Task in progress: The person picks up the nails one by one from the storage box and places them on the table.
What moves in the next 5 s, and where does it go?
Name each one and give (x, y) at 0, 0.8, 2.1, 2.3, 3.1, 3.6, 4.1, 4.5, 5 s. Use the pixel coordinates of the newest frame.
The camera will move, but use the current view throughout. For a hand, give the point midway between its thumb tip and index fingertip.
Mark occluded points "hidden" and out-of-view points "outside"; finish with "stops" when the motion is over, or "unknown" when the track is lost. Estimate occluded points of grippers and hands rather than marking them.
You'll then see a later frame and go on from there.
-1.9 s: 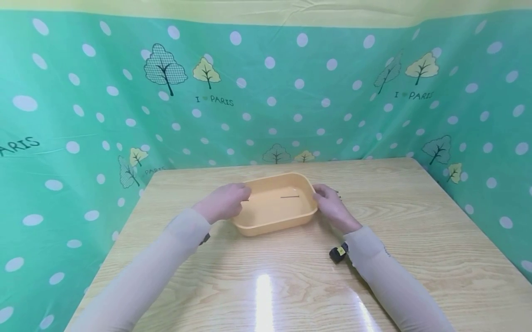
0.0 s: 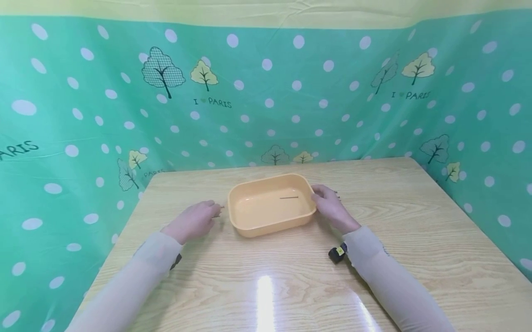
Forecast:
left hand: (212, 219) (213, 222) (214, 220) (215, 217) (230, 201) (244, 196) (257, 195) (266, 194) (272, 193)

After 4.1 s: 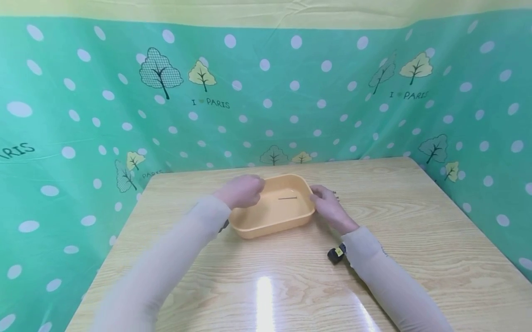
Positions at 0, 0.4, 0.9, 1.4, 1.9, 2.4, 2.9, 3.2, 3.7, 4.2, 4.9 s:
left hand: (256, 195) (264, 194) (271, 193) (277, 195) (282, 197) (283, 199) (287, 198) (286, 198) (287, 200) (283, 201) (281, 200)

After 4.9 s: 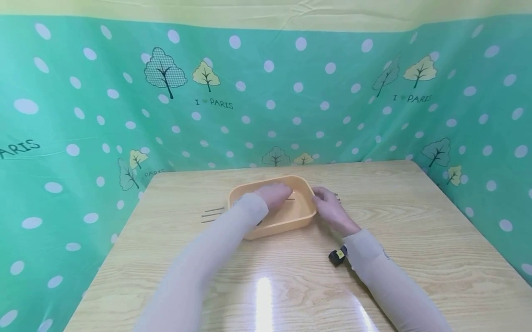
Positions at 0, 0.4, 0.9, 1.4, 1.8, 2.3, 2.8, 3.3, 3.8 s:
thin dark metal nail: (290, 199) (287, 195) (279, 192) (269, 193) (259, 196) (247, 197) (238, 200) (222, 202) hidden
left hand: (283, 201) (279, 199) (270, 194) (259, 196) (250, 198) (238, 198) (228, 203) (211, 208) (203, 216)

